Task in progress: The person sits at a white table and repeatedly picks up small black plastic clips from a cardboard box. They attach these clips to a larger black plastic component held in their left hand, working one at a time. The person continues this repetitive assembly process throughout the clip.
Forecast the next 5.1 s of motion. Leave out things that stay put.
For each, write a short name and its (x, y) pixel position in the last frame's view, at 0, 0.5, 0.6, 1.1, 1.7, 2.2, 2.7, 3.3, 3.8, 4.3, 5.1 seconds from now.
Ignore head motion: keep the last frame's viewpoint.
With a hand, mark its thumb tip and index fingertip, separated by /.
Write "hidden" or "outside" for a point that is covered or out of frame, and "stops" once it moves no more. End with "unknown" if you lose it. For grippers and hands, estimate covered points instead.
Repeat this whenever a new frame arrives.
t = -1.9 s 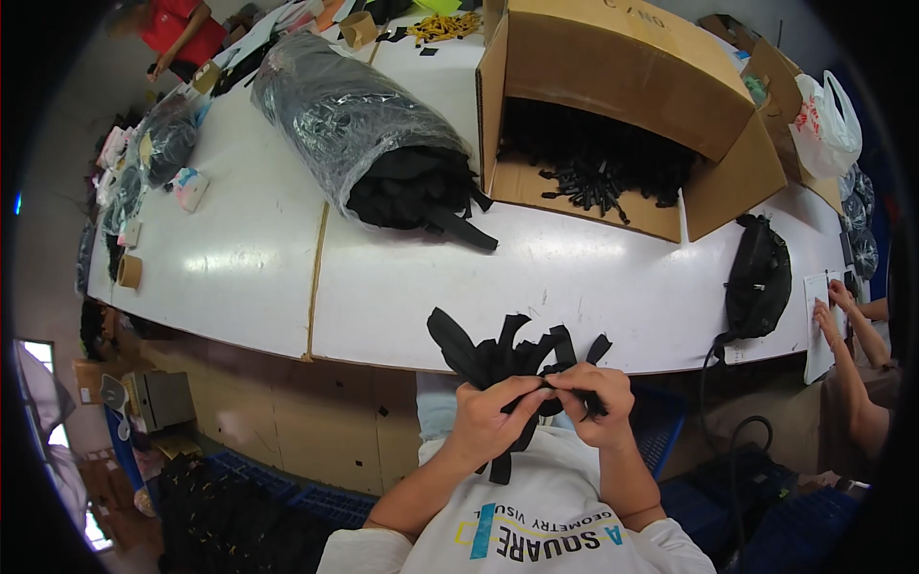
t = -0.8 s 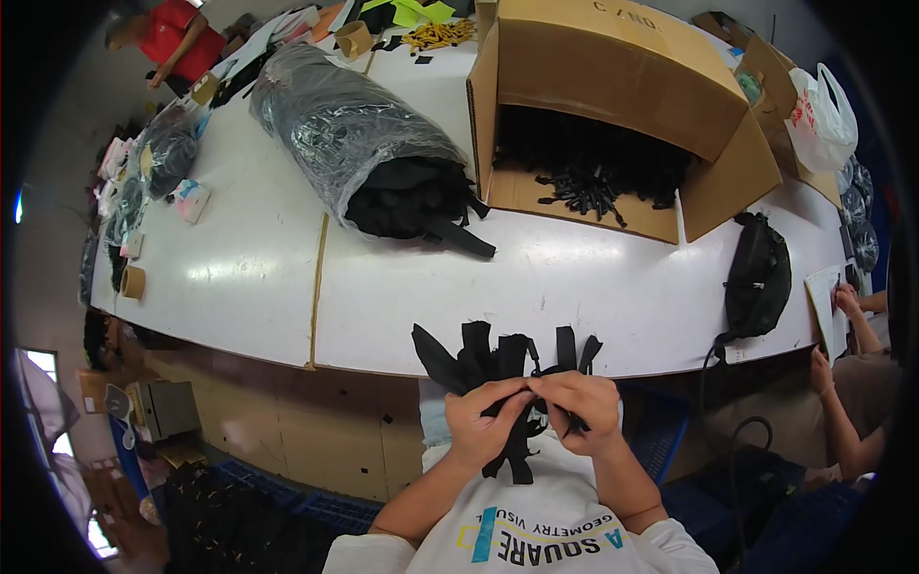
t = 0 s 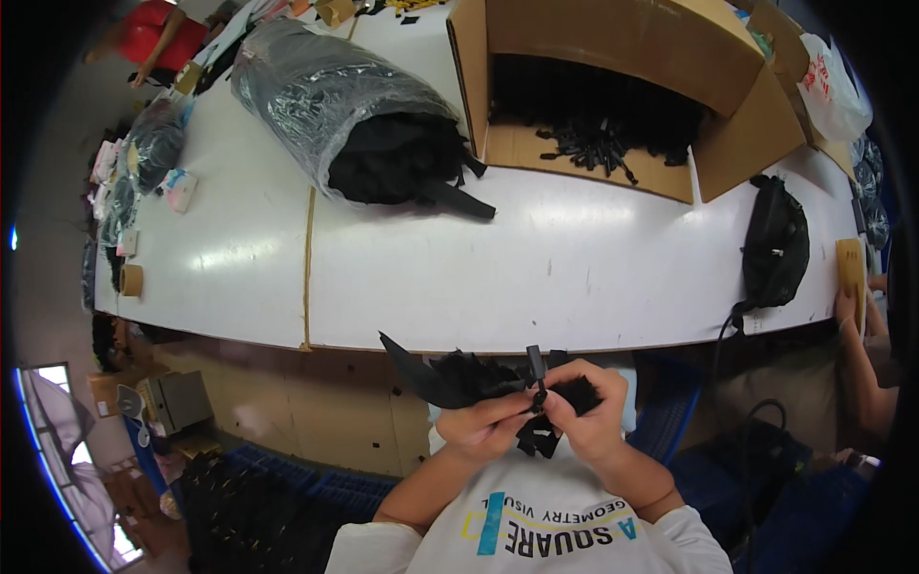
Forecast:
bundle of wide black fabric strips: (462, 382) (461, 380) (460, 376) (472, 372) (479, 375) (479, 375) (480, 375) (492, 380) (496, 379) (501, 376) (506, 370)
bundle of narrow black straps: (574, 396) (578, 398) (583, 404) (586, 420) (586, 423) (585, 425) (584, 425) (588, 426) (589, 426) (593, 422) (595, 404)
small black plastic clip: (537, 366) (535, 365) (532, 363) (548, 367) (560, 377) (562, 373) (555, 384) (565, 390) (562, 388) hidden hidden
left hand: (528, 404)/(525, 398) (527, 403)/(523, 395) (524, 402)/(521, 395) (529, 403)/(529, 402) (542, 408)/(541, 399) (539, 402)/(540, 399) (543, 410)/(542, 396) (541, 420)/(549, 406) stops
right hand: (536, 398)/(543, 389) (543, 394)/(551, 385) (548, 399)/(555, 390) (555, 418)/(558, 411) (554, 422)/(562, 407) (554, 420)/(559, 405) (554, 416)/(560, 405) (546, 424)/(558, 412) (552, 416)/(561, 407) (551, 415)/(562, 402) (551, 407)/(563, 396)

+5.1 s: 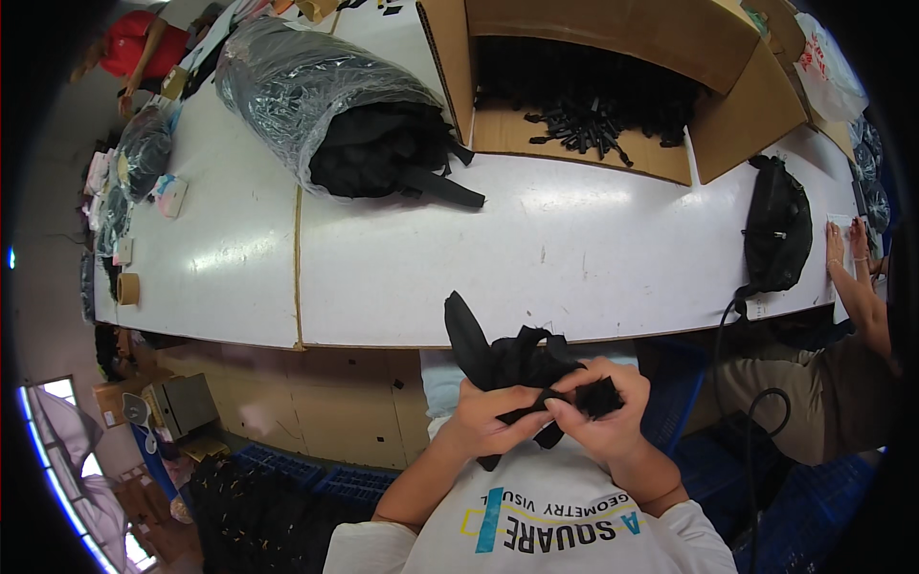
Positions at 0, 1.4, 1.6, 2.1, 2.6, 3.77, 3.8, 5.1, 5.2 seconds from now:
bundle of wide black fabric strips: (500, 364) (482, 393) (482, 390) (493, 382) (498, 371) (477, 380) (475, 381) (472, 413) (472, 412)
bundle of narrow black straps: (593, 399) (585, 429) (586, 429) (590, 423) (590, 401) (580, 424) (580, 425) (569, 433) (569, 433)
left hand: (543, 414)/(550, 399) (536, 417)/(537, 405) (536, 415)/(541, 407) (546, 417)/(549, 403) (544, 417)/(546, 402) (535, 407)/(535, 389) (535, 407)/(536, 391) (521, 425)/(523, 408) (520, 424)/(525, 405)
right hand: (547, 403)/(560, 391) (541, 426)/(551, 414) (543, 423)/(552, 410) (542, 423)/(552, 409) (546, 412)/(555, 394) (554, 411)/(557, 401) (553, 411)/(557, 401) (538, 426)/(550, 415) (539, 426)/(551, 415)

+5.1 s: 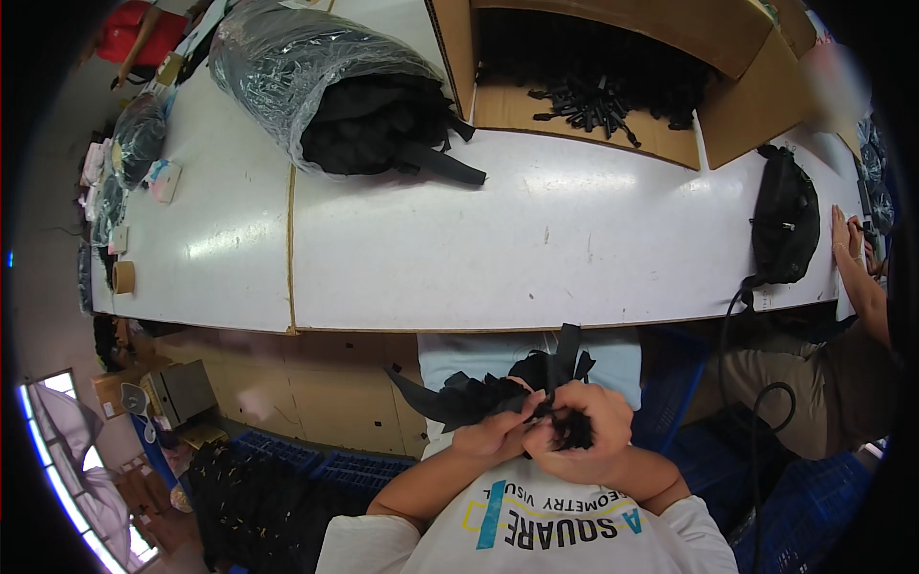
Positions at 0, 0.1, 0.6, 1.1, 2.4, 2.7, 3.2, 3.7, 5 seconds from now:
bundle of wide black fabric strips: (471, 400) (471, 400) (472, 398) (468, 388) (483, 373) (489, 368) (498, 356) (478, 341) (505, 342)
bundle of narrow black straps: (573, 425) (573, 424) (576, 423) (580, 424) (585, 416) (589, 409) (583, 396) (578, 400) (600, 349)
left hand: (522, 414)/(524, 397) (521, 413)/(526, 393) (515, 417)/(530, 394) (531, 394)/(535, 389) (537, 399)/(544, 391) (539, 396)/(544, 388) (538, 394)/(537, 383) (532, 387)/(532, 369) (546, 385)/(551, 376)
right hand: (541, 417)/(554, 405) (542, 416)/(555, 405) (541, 419)/(554, 404) (547, 412)/(554, 397) (545, 415)/(554, 401) (544, 410)/(559, 392) (544, 401)/(558, 391) (549, 399)/(556, 386) (564, 341)/(572, 334)

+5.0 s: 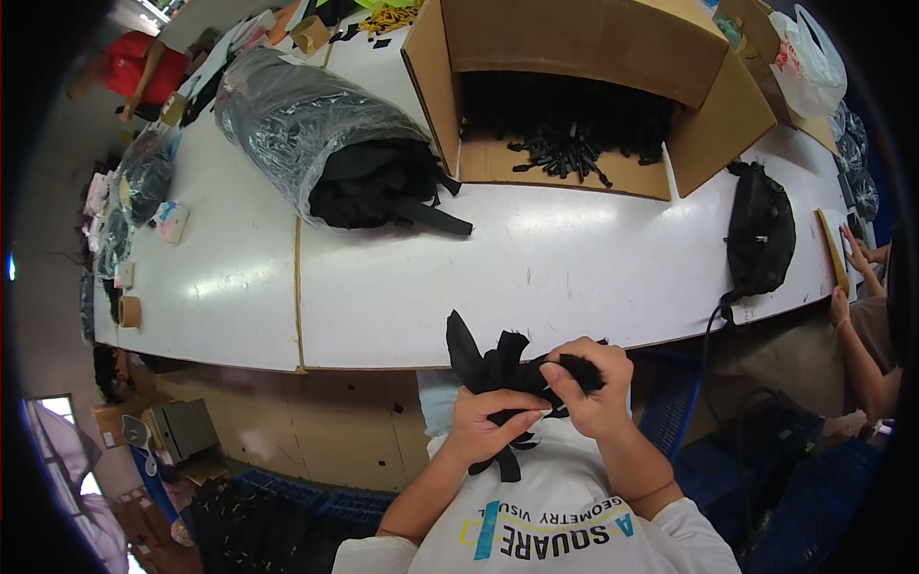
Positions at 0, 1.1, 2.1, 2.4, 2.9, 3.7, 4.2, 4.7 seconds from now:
bundle of wide black fabric strips: (494, 373) (481, 389) (451, 365) (441, 361) (450, 343) (458, 354) (480, 373) (481, 374)
bundle of narrow black straps: (577, 373) (556, 403) (647, 244) (648, 207) (644, 211) (620, 363) (594, 372) (590, 375)
small black plastic clip: hidden hidden hidden hidden (622, 194) (565, 357) (555, 359) (549, 365)
left hand: (533, 410)/(537, 401) (541, 419)/(534, 412) (495, 380)/(493, 373) (483, 372)/(484, 364) (499, 362)/(496, 357) (513, 370)/(516, 361) (535, 379)/(542, 364) (535, 390)/(539, 376)
right hand: (544, 368)/(551, 362) (528, 405)/(538, 415) (619, 207)/(631, 198) (608, 183)/(617, 170) (621, 201)/(631, 196) (581, 355)/(596, 348) (566, 373)/(567, 374) (570, 372)/(566, 375)

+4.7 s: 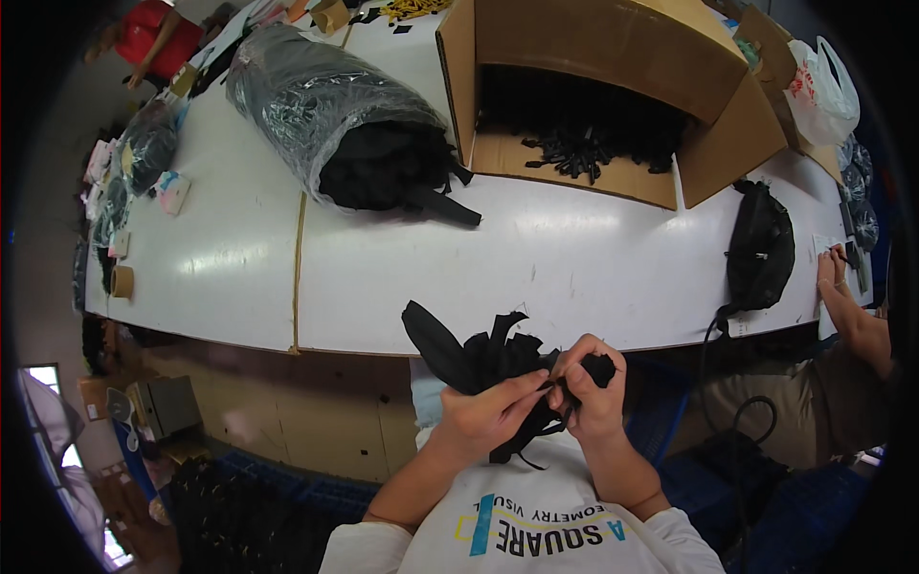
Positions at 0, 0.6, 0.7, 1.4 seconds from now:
right hand: (573, 368)/(567, 372) (561, 377)/(557, 376) (561, 377)/(557, 376) (550, 379)/(553, 377)

